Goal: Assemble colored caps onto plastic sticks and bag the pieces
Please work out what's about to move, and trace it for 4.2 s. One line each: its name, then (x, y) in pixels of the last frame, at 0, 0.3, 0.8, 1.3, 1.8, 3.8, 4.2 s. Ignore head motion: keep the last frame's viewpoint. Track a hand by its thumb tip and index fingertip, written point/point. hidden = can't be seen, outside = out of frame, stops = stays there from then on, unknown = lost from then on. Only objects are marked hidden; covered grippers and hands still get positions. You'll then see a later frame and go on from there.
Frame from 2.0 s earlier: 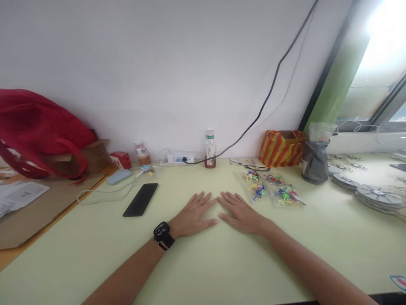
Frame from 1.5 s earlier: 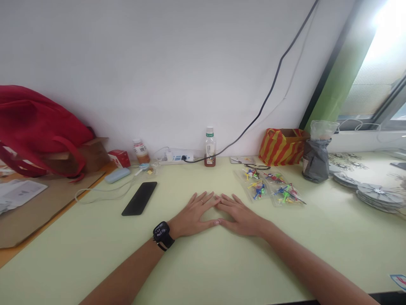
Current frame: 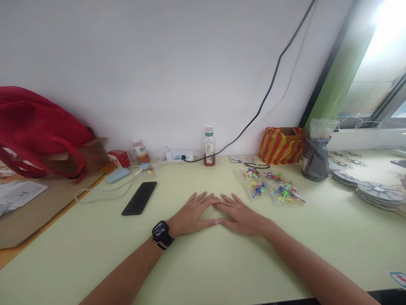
small clear plastic bag: (256, 190) (256, 190) (256, 190) (257, 188) (227, 200) (247, 163) hidden
yellow plastic stick: hidden hidden hidden hidden hidden (208, 216) (199, 207)
yellow round cap: hidden hidden hidden hidden hidden (209, 216) (200, 206)
left hand: (218, 224)/(221, 202) (218, 223)/(220, 202) (218, 224)/(220, 202) (215, 218)/(218, 195) (217, 215)/(216, 195) (209, 222)/(208, 210) (198, 210)/(195, 209)
right hand: (219, 223)/(211, 206) (219, 223)/(211, 205) (219, 223)/(211, 207) (240, 197)/(241, 192) (231, 197)/(231, 194) (253, 157)/(254, 156) (213, 206)/(210, 202)

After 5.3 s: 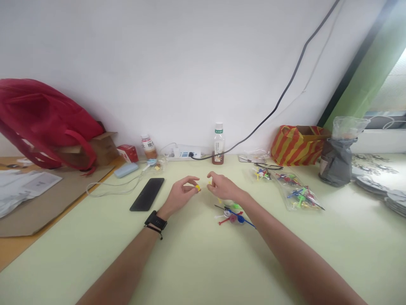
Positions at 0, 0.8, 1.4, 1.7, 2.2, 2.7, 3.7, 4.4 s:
yellow plastic stick: (210, 182) (216, 198) stops
black plastic stick: (223, 208) (210, 186) (205, 187) (217, 187) (222, 192) stops
black round cap: hidden (211, 185) (203, 187) (208, 194) (203, 191) stops
green plastic stick: (233, 208) (233, 208) (233, 208) (233, 208) (235, 211) (224, 182) (210, 182) hidden
green round cap: (236, 207) (236, 207) (236, 207) (236, 207) (235, 210) (223, 182) (204, 192) (196, 191)
left hand: (200, 189)/(199, 184) (204, 187)/(204, 180) (206, 190)/(207, 186) (209, 198)/(207, 198) (202, 194)/(206, 189) (204, 193)/(208, 183) (207, 194)/(203, 194) (198, 194)/(198, 188)
right hand: (210, 188)/(207, 182) (213, 183)/(212, 181) (205, 188)/(204, 187) (220, 188)/(216, 189) (239, 212)/(237, 208) (221, 184)/(223, 182) (207, 187)/(207, 186) (228, 217)/(230, 213)

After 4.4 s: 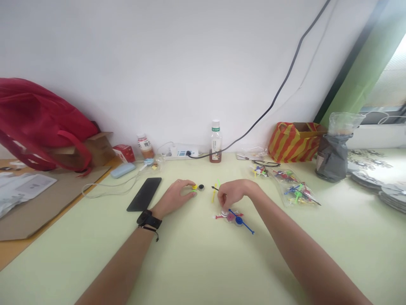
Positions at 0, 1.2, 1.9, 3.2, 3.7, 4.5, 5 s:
white plastic stick: (223, 215) (205, 185) (207, 185) hidden hidden hidden hidden
white round cap: (224, 213) (201, 185) (204, 191) stops
red plastic stick: (226, 217) (226, 217) (226, 217) (207, 182) (204, 191) (214, 196) (214, 196)
red round cap: (230, 217) (230, 217) (230, 217) (201, 185) (202, 187) (192, 198) (192, 198)
blue plastic stick: (241, 221) (241, 221) (241, 221) (241, 221) (241, 221) (242, 222) (219, 198)
blue round cap: (239, 220) (239, 220) (239, 220) (239, 220) (239, 220) (240, 221) (217, 198)
left hand: (196, 193)/(196, 187) (203, 189)/(204, 182) (206, 195)/(205, 194) (208, 199)/(205, 185) (203, 191)/(206, 186) (192, 194)/(195, 193) (200, 191)/(198, 189)
right hand: (226, 215)/(228, 211) (204, 186)/(202, 183) (206, 192)/(205, 190) (202, 195)/(207, 182) (203, 190)/(203, 187) (238, 229)/(243, 215) (224, 203)/(218, 201)

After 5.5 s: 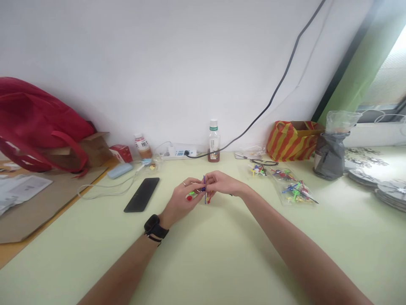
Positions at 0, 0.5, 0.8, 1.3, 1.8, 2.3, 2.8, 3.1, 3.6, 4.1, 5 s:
black plastic stick: (221, 190) (221, 190) (221, 190) (219, 196) (218, 197) (213, 198) (212, 199) (211, 198) (209, 200) (205, 200) (204, 197)
green plastic stick: (221, 187) (221, 187) (221, 187) (222, 194) (222, 197) (215, 199) (213, 197) (212, 196) (211, 200) (207, 201) (205, 198)
blue plastic stick: (206, 190) (224, 175) (222, 179) (221, 188) (221, 191) (216, 193) (216, 194) (221, 193) (213, 200) (210, 200) (209, 197)
blue round cap: (204, 188) (202, 199) (199, 198) hidden hidden hidden hidden hidden (198, 197) stops
left hand: (203, 192)/(206, 188) (202, 201)/(204, 199) (199, 200)/(202, 199) (208, 206)/(210, 206) (209, 203)/(213, 205) (215, 210)/(217, 199) (215, 210)/(218, 205) (214, 209)/(217, 204) (199, 202)/(197, 179) stops
right hand: (206, 193)/(204, 190) (222, 181)/(223, 178) (221, 184)/(223, 183) (226, 197)/(220, 192) (226, 195)/(219, 190) (218, 191)/(216, 189) (218, 190)/(216, 190) (223, 193)/(221, 193) (209, 193)/(209, 189) (205, 190)/(205, 188) unknown

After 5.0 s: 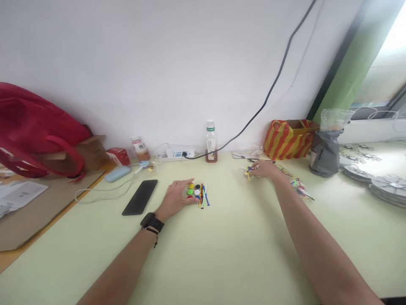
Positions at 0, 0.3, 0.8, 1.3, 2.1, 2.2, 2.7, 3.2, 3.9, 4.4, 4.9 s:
small clear plastic bag: (248, 173) (246, 174) (240, 174) (244, 164) (249, 157) hidden hidden hidden hidden hidden hidden
blue plastic stick: hidden hidden (237, 174) (234, 190) (228, 174) (226, 172) (215, 172) (224, 192) stops
blue round cap: hidden hidden (236, 176) (233, 188) (227, 173) (223, 171) (213, 170) (212, 187) stops
red plastic stick: hidden hidden (240, 178) (238, 196) (238, 196) (238, 196) (238, 196) (238, 196) (226, 166) (223, 173) (228, 184)
red round cap: hidden hidden (239, 175) (238, 196) (238, 196) (238, 196) (238, 196) (238, 196) (228, 169) (221, 170) (221, 184)
green stick with attached cap: hidden hidden (246, 177) (244, 196) stops
black stick with attached cap: hidden hidden (246, 173) (248, 190) stops
left hand: (198, 200)/(195, 180) (197, 182)/(193, 171) (238, 183)/(233, 169) (236, 197)/(234, 188) (230, 178)/(223, 175) (226, 175)/(223, 171) (218, 172)/(216, 171) (221, 193)/(220, 192) (223, 176)/(222, 171) (222, 174)/(223, 171) (222, 189)/(222, 187)

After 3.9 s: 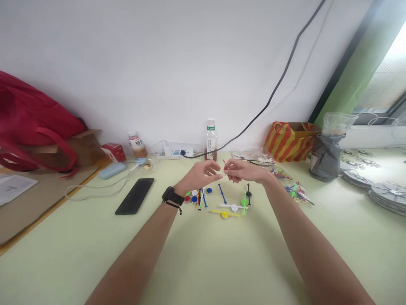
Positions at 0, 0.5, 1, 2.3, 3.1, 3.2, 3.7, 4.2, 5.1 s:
red plastic stick: (226, 167) (222, 174) (227, 185) (234, 191) stops
red round cap: (228, 170) (220, 170) (219, 185) (216, 190) stops
white plastic stick: (233, 206) (233, 206) (233, 206) (225, 174) (230, 190) (230, 195) stops
white round cap: (234, 208) (234, 208) (234, 208) (224, 173) (216, 198) (214, 200) (211, 194) stops
yellow plastic stick: (225, 213) (225, 213) (225, 213) (225, 213) (225, 213) (225, 213) (225, 211) (222, 172) (221, 187)
yellow round cap: (225, 215) (225, 215) (225, 215) (225, 215) (225, 215) (225, 215) (224, 213) (220, 172) (217, 197)
left hand: (222, 177)/(221, 172) (221, 175)/(222, 172) (221, 190)/(221, 188) (220, 184)/(218, 175) (218, 203)/(219, 199) (216, 205)/(217, 201) (212, 198)/(213, 191) (224, 179)/(223, 172) (215, 193)/(213, 189)
right hand: (224, 175)/(227, 174) (220, 175)/(219, 173) (227, 189)/(227, 184) (227, 180)/(225, 178) (225, 189)/(223, 182) (225, 192)/(224, 185) (229, 219)/(229, 212) (223, 176)/(224, 175) (220, 197)/(219, 190)

